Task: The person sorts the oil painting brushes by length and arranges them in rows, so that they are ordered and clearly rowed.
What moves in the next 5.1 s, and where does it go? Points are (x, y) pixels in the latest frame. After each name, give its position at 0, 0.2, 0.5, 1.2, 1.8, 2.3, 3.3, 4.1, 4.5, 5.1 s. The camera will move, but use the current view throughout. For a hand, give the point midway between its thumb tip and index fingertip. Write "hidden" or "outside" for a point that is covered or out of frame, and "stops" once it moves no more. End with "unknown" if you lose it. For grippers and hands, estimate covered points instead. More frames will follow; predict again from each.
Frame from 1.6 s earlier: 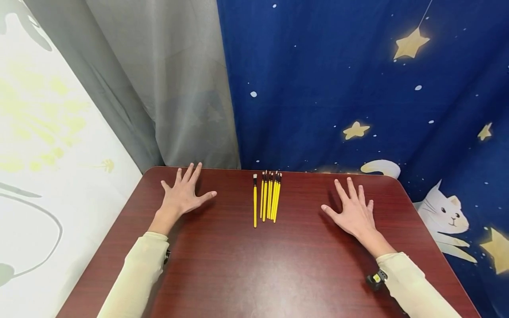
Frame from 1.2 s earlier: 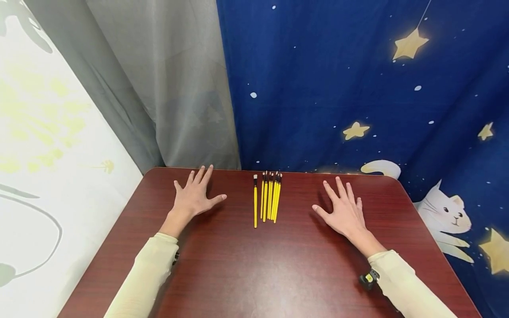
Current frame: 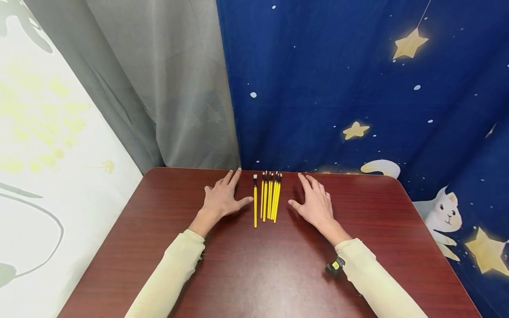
thick yellow paintbrush: (255, 201) (255, 201) (255, 201) (255, 201) (255, 201) (256, 201) (255, 201) (241, 196) (232, 193) (232, 192)
thick yellow paintbrush: (266, 197) (266, 197) (266, 197) (266, 197) (266, 197) (264, 196) (265, 196) (252, 193) (242, 195) (239, 193)
left hand: (241, 183) (247, 184) (252, 184) (255, 189) (250, 192) (249, 196) (248, 203) (235, 197) (227, 196) (227, 195)
right hand: (290, 187) (284, 187) (275, 186) (263, 191) (261, 195) (261, 197) (261, 197) (248, 194) (239, 195) (236, 194)

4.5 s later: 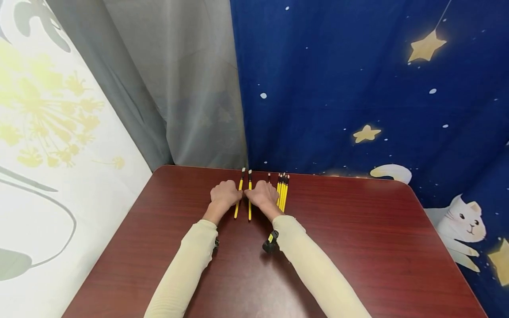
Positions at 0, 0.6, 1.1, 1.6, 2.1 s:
left hand: (234, 196) (234, 195) (234, 193) (234, 191) (235, 183)

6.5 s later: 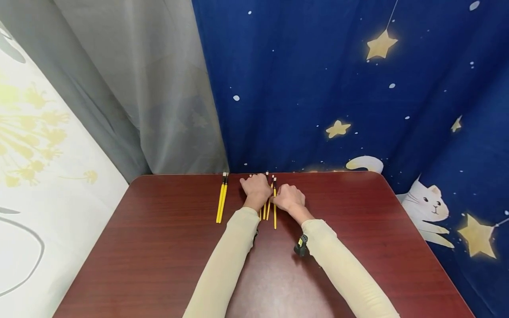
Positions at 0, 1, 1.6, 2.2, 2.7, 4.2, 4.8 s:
medium yellow paintbrush: (266, 198) (266, 193) (262, 201) (254, 217) (250, 245) (256, 267) (261, 266)
medium yellow paintbrush: (275, 202) (275, 201) (268, 211) (269, 224) (273, 249) (266, 268) (264, 268)
left hand: (261, 186) (261, 188) (255, 197) (249, 211) (246, 239) (249, 257) (251, 257)
right hand: (273, 201) (271, 199) (265, 205) (265, 221) (267, 244) (263, 264) (264, 265)

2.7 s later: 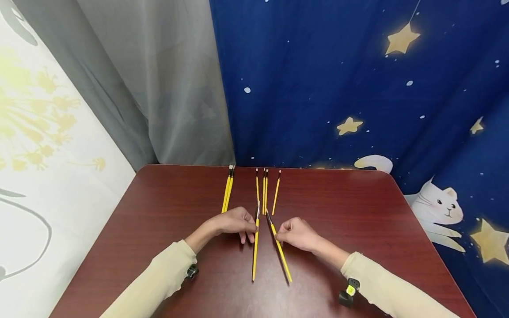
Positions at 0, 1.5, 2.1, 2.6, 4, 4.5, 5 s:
medium yellow paintbrush: (256, 241) (261, 262) stops
medium yellow paintbrush: (278, 246) (271, 264) stops
left hand: (252, 234) (255, 253) (257, 253) (254, 250) (252, 197) (252, 194) (252, 193)
right hand: (274, 241) (269, 260) (270, 262) (269, 260) (275, 204) (271, 197) (272, 199)

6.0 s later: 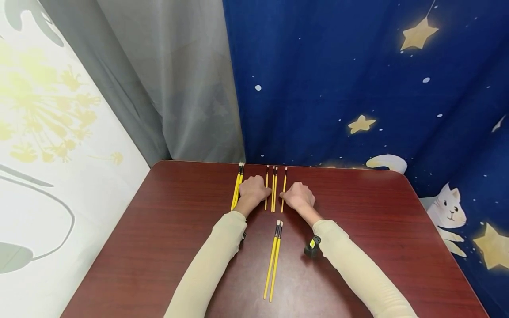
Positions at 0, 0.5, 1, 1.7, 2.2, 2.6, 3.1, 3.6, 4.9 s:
thin yellow paintbrush: (266, 187) (272, 185) (280, 185) (284, 185) (287, 185) (289, 185) (283, 184) stops
left hand: (261, 192) (266, 190) (273, 190) (277, 190) (280, 190) (281, 190) (278, 187) (264, 182) (264, 188)
right hand: (279, 198) (280, 197) (285, 197) (288, 196) (292, 196) (292, 196) (290, 192) (280, 191) (273, 196)

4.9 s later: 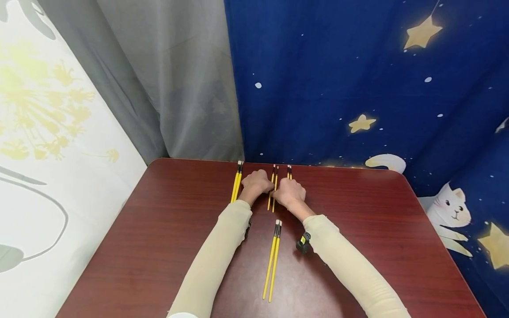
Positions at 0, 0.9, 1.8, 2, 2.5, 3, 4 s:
thin yellow paintbrush: (271, 187) (271, 187) (271, 187) (273, 186) (287, 185) (294, 185) (295, 186)
thin yellow paintbrush: (275, 188) (277, 188) (294, 185) (297, 184) stops
left hand: (264, 188) (265, 188) (266, 187) (268, 185) (282, 187) (288, 187) (292, 188)
right hand: (273, 195) (273, 196) (289, 191) (292, 191) (296, 195) stops

